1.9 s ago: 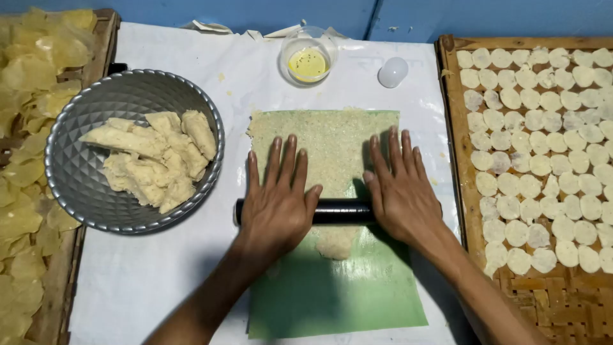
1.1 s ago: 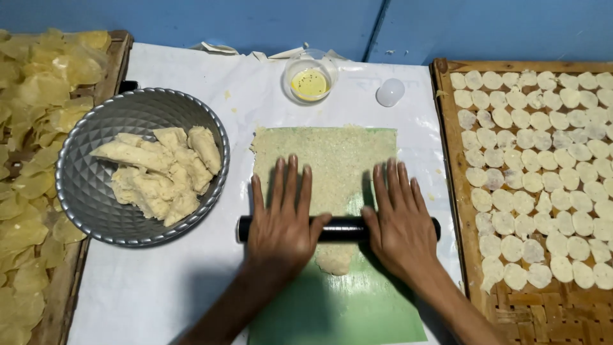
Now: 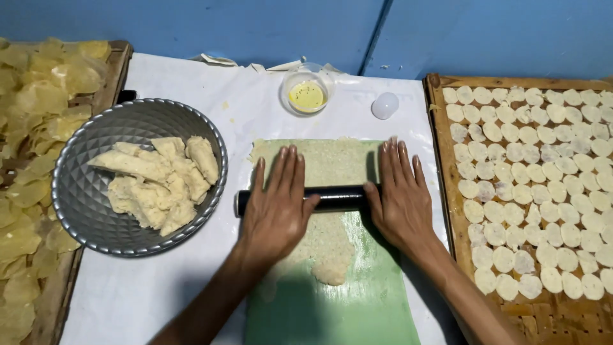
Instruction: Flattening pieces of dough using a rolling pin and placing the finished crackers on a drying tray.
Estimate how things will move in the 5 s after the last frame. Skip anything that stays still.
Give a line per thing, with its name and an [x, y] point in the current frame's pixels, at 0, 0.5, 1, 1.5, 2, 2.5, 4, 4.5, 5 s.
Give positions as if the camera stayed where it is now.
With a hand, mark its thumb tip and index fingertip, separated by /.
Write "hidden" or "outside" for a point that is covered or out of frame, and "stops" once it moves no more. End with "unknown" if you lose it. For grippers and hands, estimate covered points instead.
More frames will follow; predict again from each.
black rolling pin: [330, 199] [329, 222] [328, 216] [338, 252] [340, 284] [344, 308] [313, 237] [296, 227] [290, 226]
thin flattened dough sheet: [319, 182] [319, 182] [319, 182] [319, 182] [319, 182] [319, 182] [315, 200] [310, 189] [313, 189]
left hand: [320, 194]/[302, 160] [317, 240]/[306, 206] [304, 229]/[300, 215] [313, 213]/[292, 182] [316, 288]/[298, 247] outside/[312, 322] [270, 282]/[255, 247] [253, 278]/[238, 245] [258, 266]/[244, 234]
right hand: [363, 180]/[381, 146] [350, 236]/[365, 189] [292, 173]/[296, 146] [340, 211]/[353, 178] [357, 281]/[364, 239] outside/[376, 306] [344, 319]/[343, 303] [305, 260]/[309, 254] [315, 249]/[310, 231]

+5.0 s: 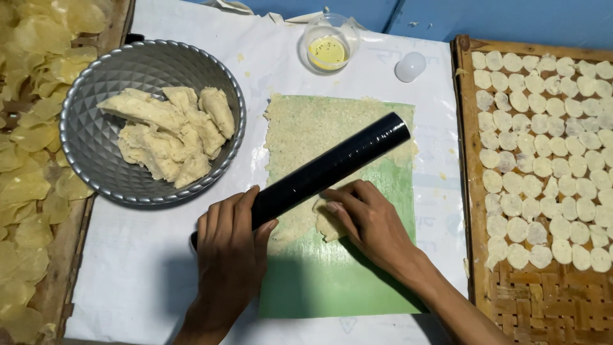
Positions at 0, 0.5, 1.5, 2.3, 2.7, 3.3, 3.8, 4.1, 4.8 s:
black rolling pin: [306, 182] [306, 204] [309, 212] [319, 197] [323, 235] [323, 259] [330, 204] [323, 208] [324, 244]
left hand: [273, 220]/[257, 188] [284, 225]/[286, 196] [298, 230]/[299, 196] [307, 162]/[286, 115] [304, 256]/[293, 207] [293, 305]/[289, 263] [320, 180]/[303, 139] [304, 199]/[304, 188] [281, 271]/[275, 255]
right hand: [329, 208]/[324, 189] [334, 179]/[329, 143] [347, 185]/[356, 144] [352, 157]/[374, 116] [357, 242]/[365, 200] [359, 317]/[361, 272] [353, 240]/[359, 211] [337, 273]/[329, 258] [341, 273]/[334, 258]

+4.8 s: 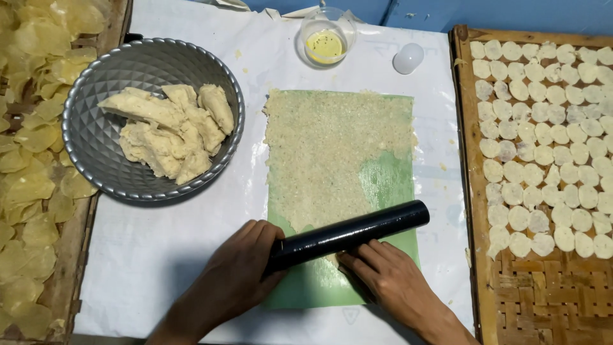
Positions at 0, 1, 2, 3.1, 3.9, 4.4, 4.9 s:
black rolling pin: [330, 240] [319, 195] [333, 220] [325, 210] [331, 251] [337, 197] [349, 168]
left hand: [288, 266]/[282, 251] [271, 249]/[255, 223] [306, 217]/[288, 173] [290, 228]/[291, 193] [300, 291]/[293, 252] [298, 201]/[310, 181] [283, 175]/[287, 160]
right hand: [348, 268]/[341, 254] [359, 210]/[349, 196] [361, 212]/[374, 168] [363, 183]/[374, 156] [361, 314]/[379, 273] [384, 295]/[371, 263] [234, 114]/[237, 108]

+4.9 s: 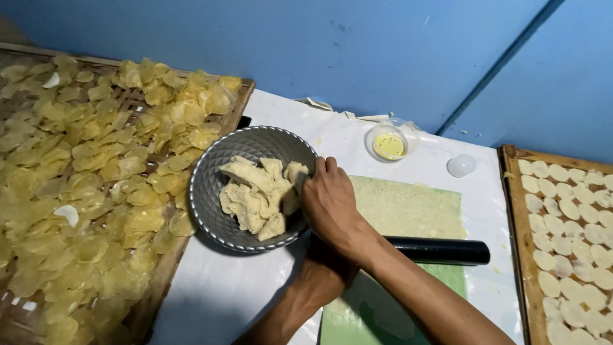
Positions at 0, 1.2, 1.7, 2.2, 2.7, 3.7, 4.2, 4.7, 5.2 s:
black rolling pin: [402, 250] [401, 247] [396, 242] [402, 206] [396, 204] [405, 253] [411, 251] [404, 251] [404, 252]
oblong lump of dough: [295, 182] [289, 194] [373, 189] [467, 247] [438, 256] [417, 282] [408, 271] [427, 259] [543, 244]
small bit of dough: hidden hidden hidden hidden hidden hidden [453, 265] [445, 268] [579, 251]
left hand: [341, 246]/[344, 234] [341, 269]/[340, 274] [369, 255]/[369, 231] [370, 232]/[360, 207] [363, 233]/[353, 210] [417, 291]/[425, 271] [416, 285]/[414, 258] [419, 301]/[429, 257] [409, 273]/[410, 236]
right hand: [311, 188]/[313, 183] [305, 183]/[302, 170] [394, 187]/[386, 181] [464, 251]/[463, 233] [433, 265]/[441, 240] [416, 281]/[410, 272] [456, 267]/[446, 258] [427, 267]/[429, 255] [551, 240]/[582, 242]

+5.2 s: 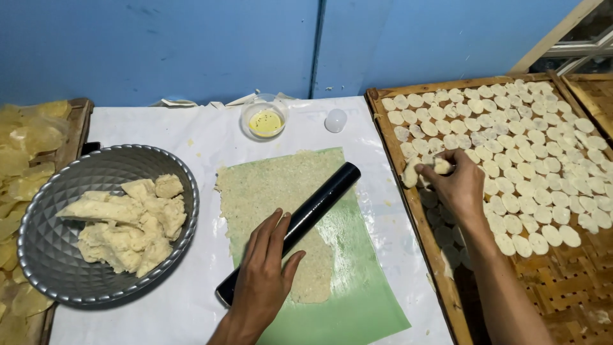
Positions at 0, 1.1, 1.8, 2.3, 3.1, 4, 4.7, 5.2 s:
black rolling pin: [290, 232] [264, 201] [292, 229] [296, 243] [290, 248] [292, 223] [301, 249] [295, 226]
green plastic sheet: [299, 247] [299, 252] [283, 284] stops
thin flattened dough sheet: [278, 205] [289, 214] [282, 230] stops
small bit of dough: [442, 167] [315, 239] stops
left hand: [303, 249]/[289, 215] [254, 239]/[233, 211] [276, 247]/[280, 212] [263, 251]/[291, 226] [294, 266]/[279, 226] [295, 215]/[276, 183] [308, 274]/[292, 234] [287, 189]/[261, 161]
right hand: [418, 166]/[441, 158] [356, 176]/[343, 157] [359, 161]/[343, 156] [332, 216]/[324, 184] [332, 230]/[336, 184] [318, 199]/[328, 160] [348, 259]/[342, 218] [318, 186]/[327, 155]

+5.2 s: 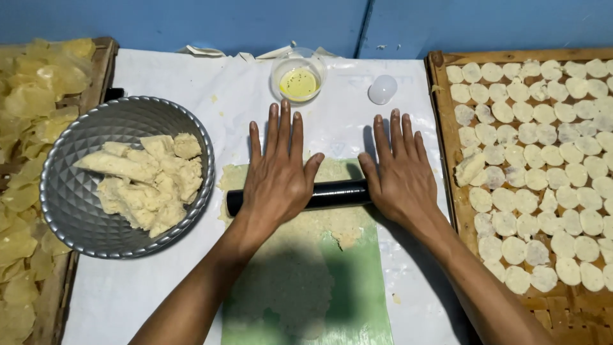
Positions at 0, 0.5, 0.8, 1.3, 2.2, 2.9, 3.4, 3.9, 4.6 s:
black rolling pin: [326, 196] [336, 237] [337, 229] [336, 255] [335, 234] [324, 235] [325, 244] [326, 246] [331, 281]
left hand: [324, 155]/[298, 117] [343, 273]/[320, 219] [325, 187]/[301, 144] [333, 247]/[311, 204] [325, 257]/[317, 213] [312, 256]/[307, 222] [320, 260]/[319, 228] [313, 229]/[281, 186] [327, 334]/[306, 276]
right hand: [359, 155]/[376, 120] [386, 265]/[390, 221] [381, 178]/[386, 142] [374, 236]/[381, 193] [379, 255]/[388, 226] [407, 244]/[409, 236] [368, 217]/[369, 176] [370, 228]/[380, 185] [383, 316]/[389, 267]

